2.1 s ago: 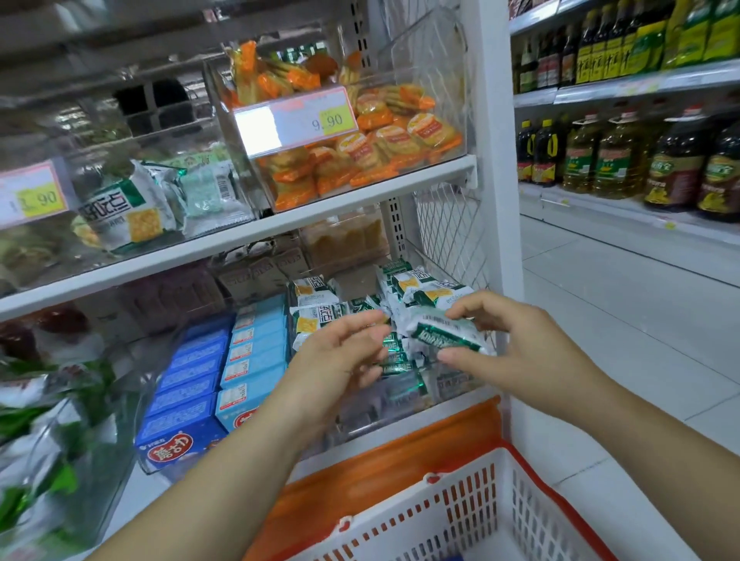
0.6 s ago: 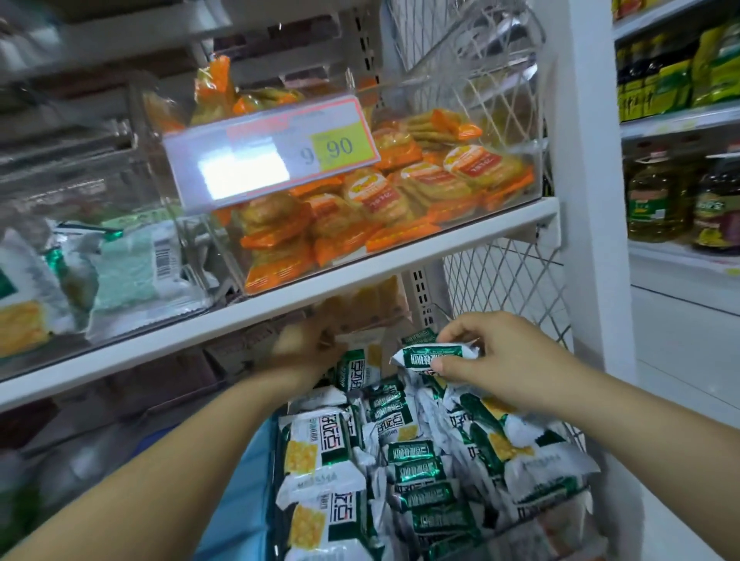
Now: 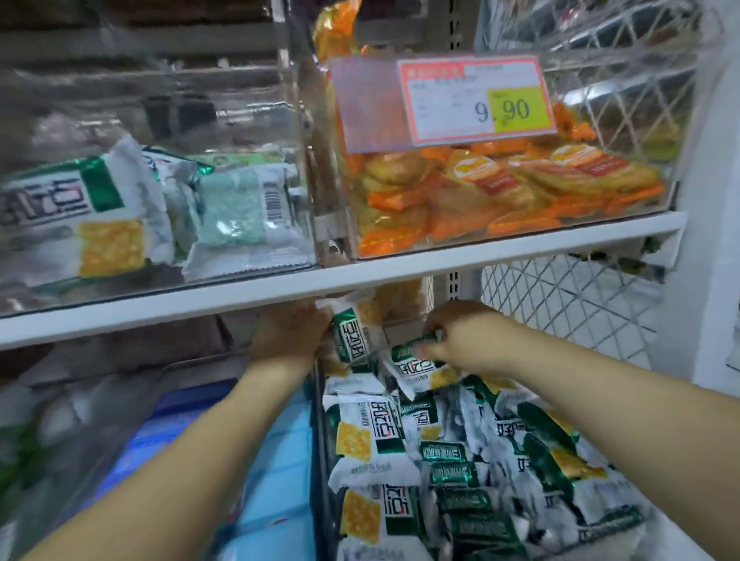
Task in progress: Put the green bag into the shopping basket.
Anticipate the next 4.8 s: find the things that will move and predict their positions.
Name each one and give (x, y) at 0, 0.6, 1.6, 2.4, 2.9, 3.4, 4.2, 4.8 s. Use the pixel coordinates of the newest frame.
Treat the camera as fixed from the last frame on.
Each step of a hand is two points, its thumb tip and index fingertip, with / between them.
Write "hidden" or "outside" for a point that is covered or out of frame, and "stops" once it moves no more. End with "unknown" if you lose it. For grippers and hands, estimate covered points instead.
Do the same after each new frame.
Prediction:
green and white cracker packet: (419, 367) (425, 415) hidden hidden hidden hidden hidden hidden
green and white cracker packet: (354, 327) (327, 326) (528, 493) (511, 504) hidden hidden hidden hidden
green and white cracker packet: hidden hidden hidden hidden hidden hidden (514, 535) outside
left hand: (326, 306)/(325, 322) (294, 310)/(296, 313) (500, 429)/(501, 446) (511, 472)/(513, 462) (405, 434)/(382, 366) (390, 438)/(386, 374) (481, 522)/(443, 448) outside
right hand: (405, 348)/(432, 344) (423, 393)/(416, 389) (597, 486)/(565, 421) (548, 438)/(518, 388) (421, 391)/(416, 386) (411, 385)/(420, 384) (533, 523)/outside outside

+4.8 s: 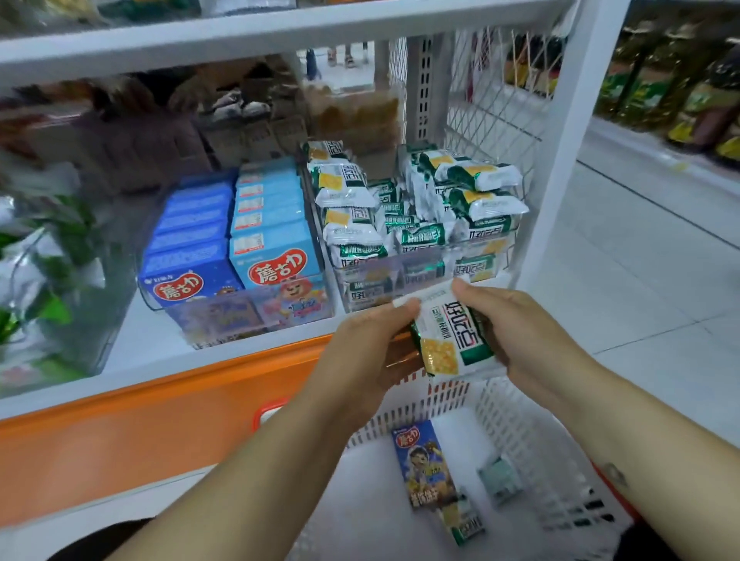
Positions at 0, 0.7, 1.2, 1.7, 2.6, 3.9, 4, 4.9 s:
green and white cracker packet: (449, 332) (425, 316) (429, 308) (415, 328) (409, 318) (405, 217) (402, 223) (416, 217)
left hand: (422, 303)/(438, 313) (417, 343)/(425, 321) (409, 333)/(418, 319) (405, 332)/(409, 316) (383, 301)/(377, 308) (364, 225)/(364, 181) (363, 226)/(364, 182) (347, 168)/(349, 132)
right hand: (443, 286)/(427, 306) (439, 322)/(420, 321) (437, 313)/(425, 309) (437, 308)/(428, 298) (411, 355)/(403, 308) (409, 236)/(379, 200) (409, 240)/(381, 206) (402, 162)/(389, 143)

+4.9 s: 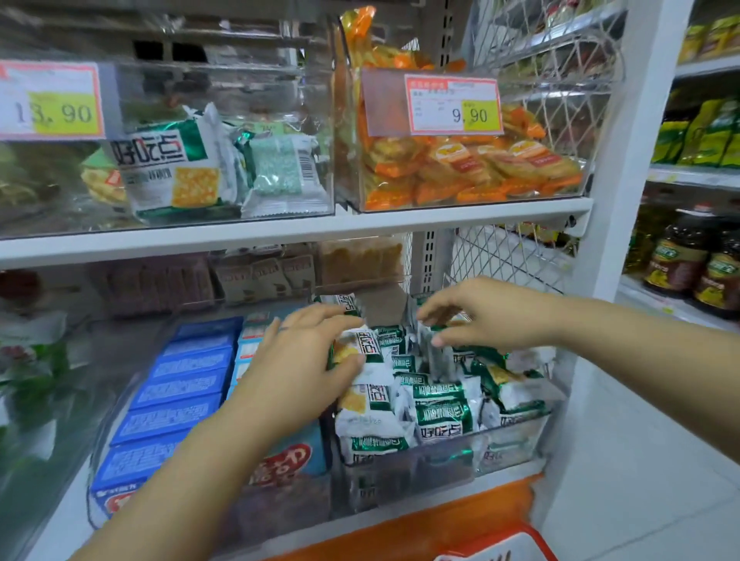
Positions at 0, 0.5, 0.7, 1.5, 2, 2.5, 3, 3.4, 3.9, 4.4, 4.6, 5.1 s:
green and white cracker packet: hidden hidden hidden (392, 286) (469, 483) outside outside outside outside outside outside outside
left hand: (368, 348)/(370, 306) (378, 342)/(362, 296) (368, 341)/(361, 299) (375, 336)/(359, 305) (453, 470)/(441, 454) outside/(466, 552) outside/(463, 538) outside outside outside outside outside/(472, 557)
right hand: (425, 340)/(409, 314) (395, 326)/(388, 323) (390, 335)/(379, 332) (397, 287)/(384, 273) (473, 497)/(503, 496) outside (506, 554)/(482, 552) (512, 553)/(498, 560) (522, 557)/outside outside outside/(501, 528) (524, 545)/(507, 552)

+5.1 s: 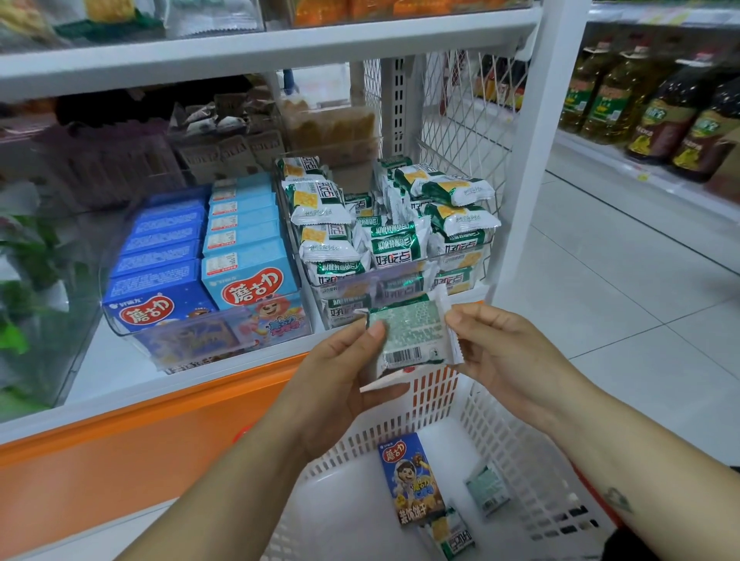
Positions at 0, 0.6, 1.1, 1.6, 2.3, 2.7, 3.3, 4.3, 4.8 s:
green and white cracker packet: (412, 335) (408, 334) (399, 237) (387, 201) (382, 223) stops
green and white cracker packet: hidden hidden hidden hidden hidden hidden (355, 175) (424, 314) (423, 339)
left hand: (386, 330)/(406, 329) (379, 323)/(399, 323) (362, 236)/(380, 252) (343, 201)/(332, 152) (315, 165)/(319, 145) (315, 174)/(321, 154) (320, 174)/(325, 151) (409, 293)/(398, 283) (396, 316)/(398, 317)
right hand: (444, 316)/(430, 320) (435, 321)/(428, 314) (391, 250)/(382, 221) (380, 197)/(376, 181) (363, 172)/(360, 174) (342, 186)/(336, 184) (347, 155)/(341, 153) (439, 288)/(454, 280) (416, 340)/(404, 328)

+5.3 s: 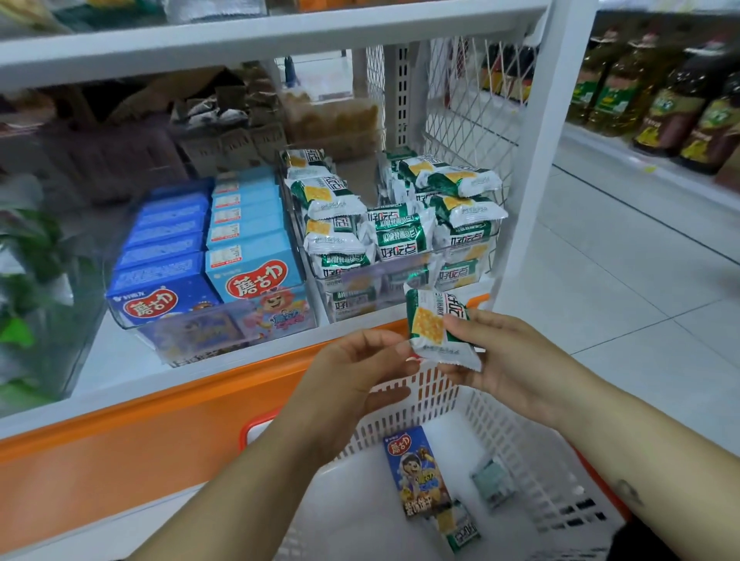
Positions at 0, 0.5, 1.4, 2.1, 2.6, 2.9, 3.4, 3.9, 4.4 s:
green and white cracker packet: (442, 327) (445, 319) (417, 342) (425, 323) (415, 306) (406, 179) (377, 164) (379, 157) (359, 166)
green and white cracker packet: (326, 194) (326, 194) (326, 194) (326, 194) (326, 194) (326, 194) (327, 195) (325, 159) (323, 155)
left hand: (408, 351)/(409, 354) (395, 335)/(413, 343) (413, 359)/(420, 316) (389, 331)/(394, 341) (384, 304)/(400, 308) (326, 208)/(333, 206) (335, 187)/(301, 164) (330, 150)/(320, 117) (364, 154)/(346, 115)
right hand: (442, 321)/(423, 328) (444, 312)/(430, 316) (443, 308)/(430, 323) (452, 303)/(440, 310) (416, 323)/(403, 282) (416, 189)/(415, 150) (379, 157)/(387, 140) (384, 151)/(378, 156) (379, 162)/(376, 157)

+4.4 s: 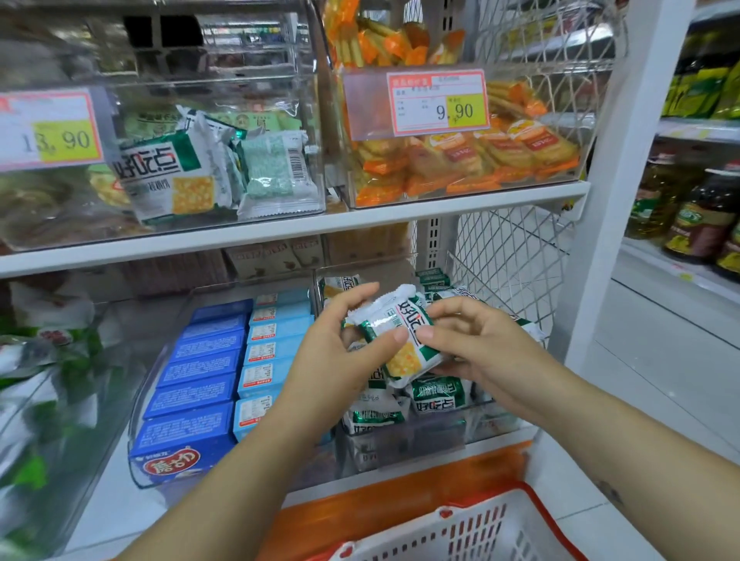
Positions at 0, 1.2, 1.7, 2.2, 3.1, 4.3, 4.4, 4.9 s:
green and white cracker packet: (400, 335) (360, 328) (362, 330) (362, 330) (358, 313) (355, 321) (365, 291) (385, 277)
green and white cracker packet: (365, 325) hidden hidden hidden (360, 340) (354, 338) (367, 309) hidden
left hand: (407, 328)/(390, 285) (362, 346)/(358, 281) (362, 344)/(361, 278) (361, 334)/(364, 279) (359, 313)/(366, 290) (340, 359)/(348, 286) (344, 334)/(344, 273) (351, 309)/(351, 279)
right hand: (423, 342)/(416, 318) (397, 315)/(384, 291) unknown

